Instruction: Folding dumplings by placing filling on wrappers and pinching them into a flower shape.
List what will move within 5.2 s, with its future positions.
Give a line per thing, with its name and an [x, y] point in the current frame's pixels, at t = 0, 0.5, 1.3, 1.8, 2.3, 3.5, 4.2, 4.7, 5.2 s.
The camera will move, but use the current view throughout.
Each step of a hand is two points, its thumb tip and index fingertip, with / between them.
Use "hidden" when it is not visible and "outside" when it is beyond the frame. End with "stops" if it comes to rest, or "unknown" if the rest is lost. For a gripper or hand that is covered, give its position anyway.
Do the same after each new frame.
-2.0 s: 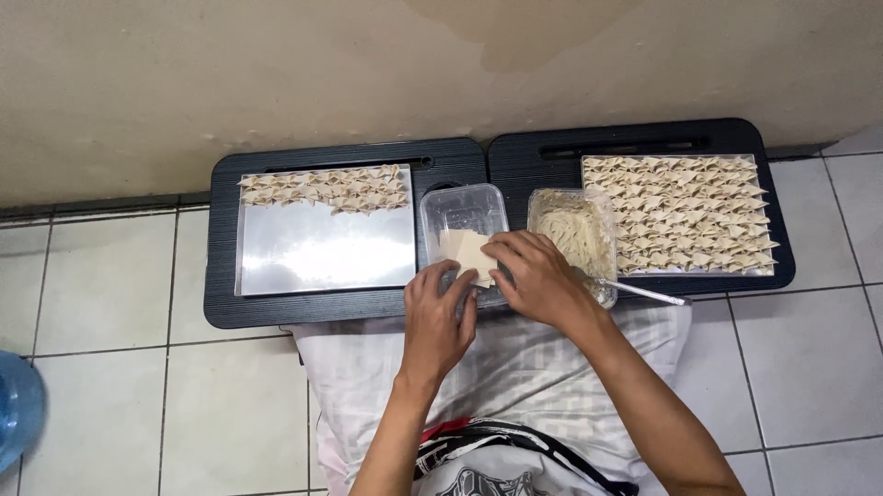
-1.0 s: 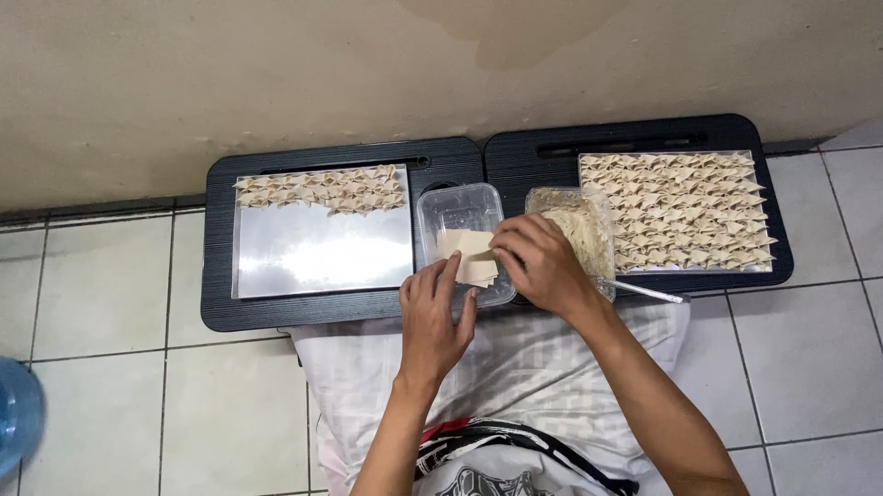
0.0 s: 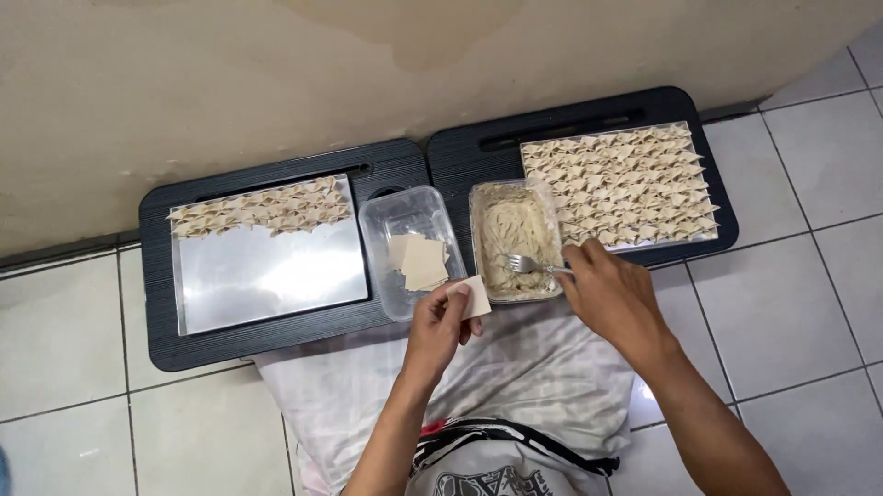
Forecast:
metal fork: [568, 270] [566, 256] [571, 266] [562, 263] [573, 265] [573, 257] [546, 282] [539, 288] [539, 294]
left hand: [464, 290]/[481, 285] [464, 292]/[483, 301] [468, 296]/[482, 298] [467, 297]/[482, 295] [469, 296]/[482, 296] [460, 293]/[474, 296] [451, 292]/[472, 312] [449, 296]/[469, 319] [451, 296]/[470, 320]
right hand: [565, 276]/[569, 260] [581, 262]/[567, 266] [578, 268]/[568, 272] [569, 262]/[562, 269] [577, 269]/[568, 269] [599, 266]/[587, 264] [569, 281]/[551, 278] [570, 285]/[552, 282] [577, 297]/[553, 299]

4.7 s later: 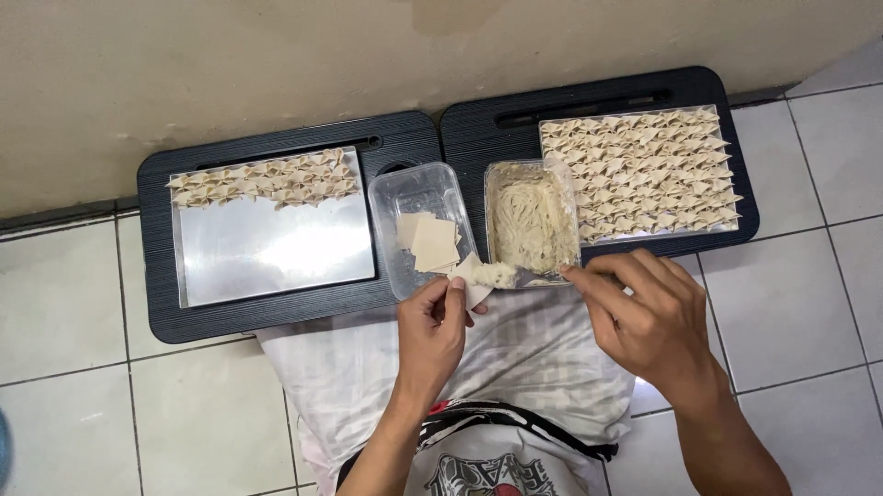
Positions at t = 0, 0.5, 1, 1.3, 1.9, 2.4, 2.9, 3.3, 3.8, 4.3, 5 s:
left hand: [458, 282]/[478, 307] [460, 283]/[478, 308] [464, 284]/[480, 308] [462, 284]/[477, 280] [465, 284]/[486, 297] [472, 289]/[486, 289] [466, 283]/[483, 305] [468, 287]/[486, 303] [459, 288]/[481, 303] [469, 289]/[488, 300] [463, 291]/[483, 306]
right hand: [587, 278]/[568, 273] [594, 291]/[568, 291] [617, 300]/[574, 277] [616, 296]/[575, 276] [619, 303]/[570, 274] [622, 309]/[574, 277] [614, 301]/[574, 283] [618, 301]/[583, 273] [620, 317]/[582, 285] [615, 318]/[577, 298] [618, 305]/[581, 285]

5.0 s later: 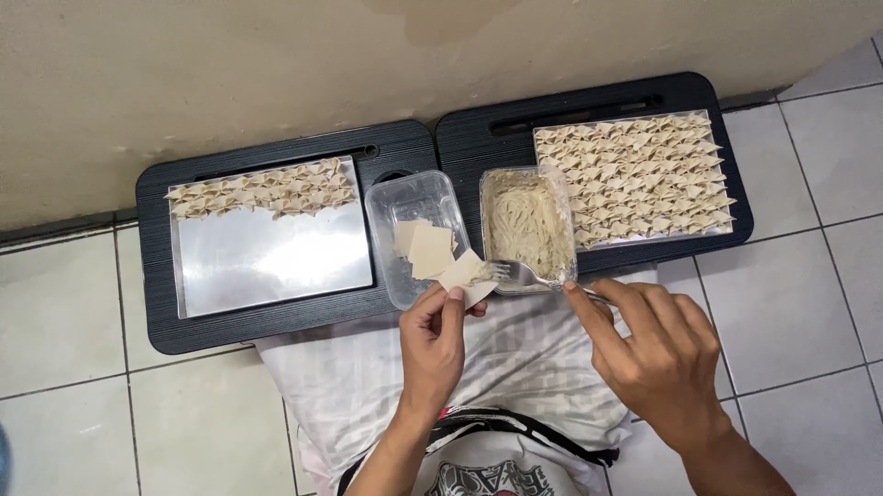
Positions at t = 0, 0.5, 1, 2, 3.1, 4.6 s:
metal fork: [552, 284] [548, 285] [553, 295] [552, 288] [574, 259] [579, 281]
left hand: [461, 294]/[481, 309] [453, 288]/[473, 320] [459, 293]/[478, 313] [457, 290]/[481, 307] [443, 282]/[471, 289] [451, 305]/[453, 268]
right hand: [613, 305]/[577, 285] [620, 318]/[570, 282] [617, 323]/[576, 291] [621, 321]/[580, 287] [618, 267]/[592, 265] [478, 308]/[481, 304]

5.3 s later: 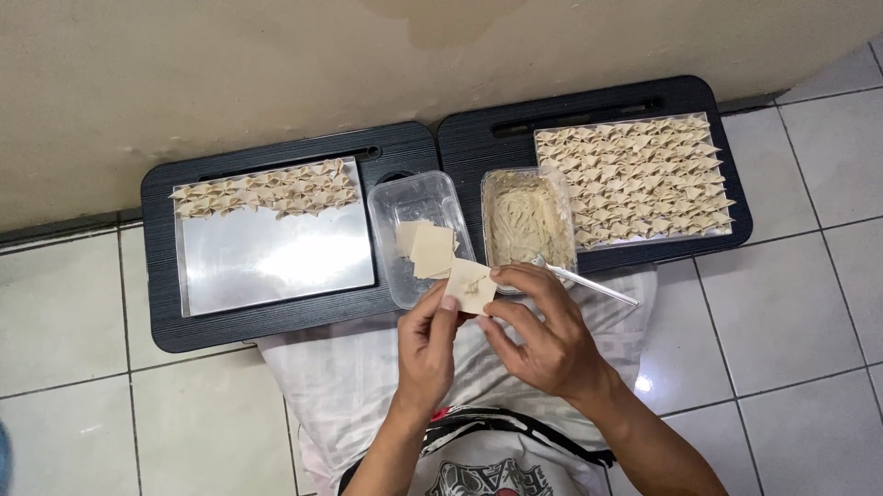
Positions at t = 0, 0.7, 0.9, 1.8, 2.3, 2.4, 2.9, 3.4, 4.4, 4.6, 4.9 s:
left hand: [452, 303]/[472, 284] [458, 299]/[486, 301] [461, 306]/[482, 297] [477, 298]/[482, 292] [477, 297]/[484, 293] [477, 296]/[484, 292] [487, 297]/[484, 295] [487, 296]/[484, 305] [487, 295]/[486, 302] [487, 303]/[484, 301] [479, 304]/[480, 297]
right hand: [483, 318]/[491, 311] [484, 299]/[483, 302] [489, 296]/[485, 299] [487, 281]/[483, 279] [483, 278]/[477, 271] [482, 279]/[478, 270] [487, 282]/[483, 266] [490, 282]/[484, 270] [493, 283]/[487, 270] stops

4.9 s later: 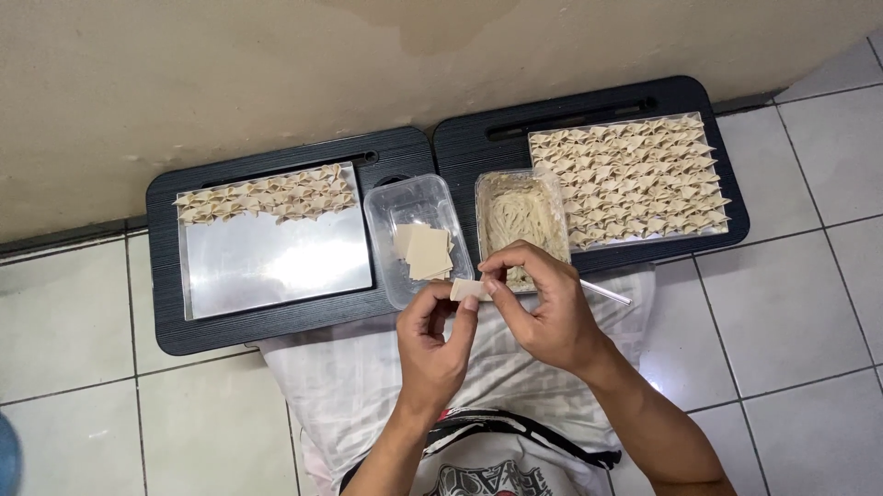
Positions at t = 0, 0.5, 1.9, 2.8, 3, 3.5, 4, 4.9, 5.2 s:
left hand: [475, 305]/[476, 298] [475, 300]/[476, 298] [481, 296]/[484, 302] [488, 292]/[488, 305] [492, 296]/[492, 307] [494, 295]/[494, 306] [483, 291]/[486, 304] [496, 294]/[494, 305] [495, 292]/[493, 303]

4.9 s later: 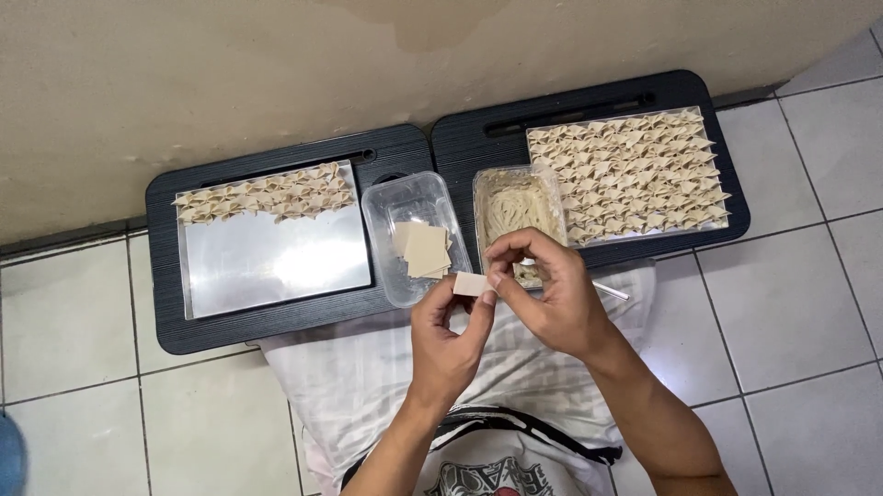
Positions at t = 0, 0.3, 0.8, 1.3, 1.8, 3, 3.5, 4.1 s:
square dumpling wrapper: [472, 284] [469, 286] [471, 287] [483, 287] [489, 295] [481, 300] [481, 307] [486, 310]
left hand: [495, 293]/[493, 305] [494, 291]/[492, 303] [492, 293]/[488, 289] [476, 301]/[469, 300] [487, 318]/[483, 307] [483, 323]/[481, 306] [479, 325]/[476, 312] [481, 327]/[494, 313]
right hand: [490, 277]/[485, 256] [488, 280]/[483, 259] [490, 281]/[485, 262] [497, 276]/[489, 258] [505, 289]/[496, 265] [505, 296]/[501, 277] [507, 300]/[501, 282] [505, 305]/[495, 284]

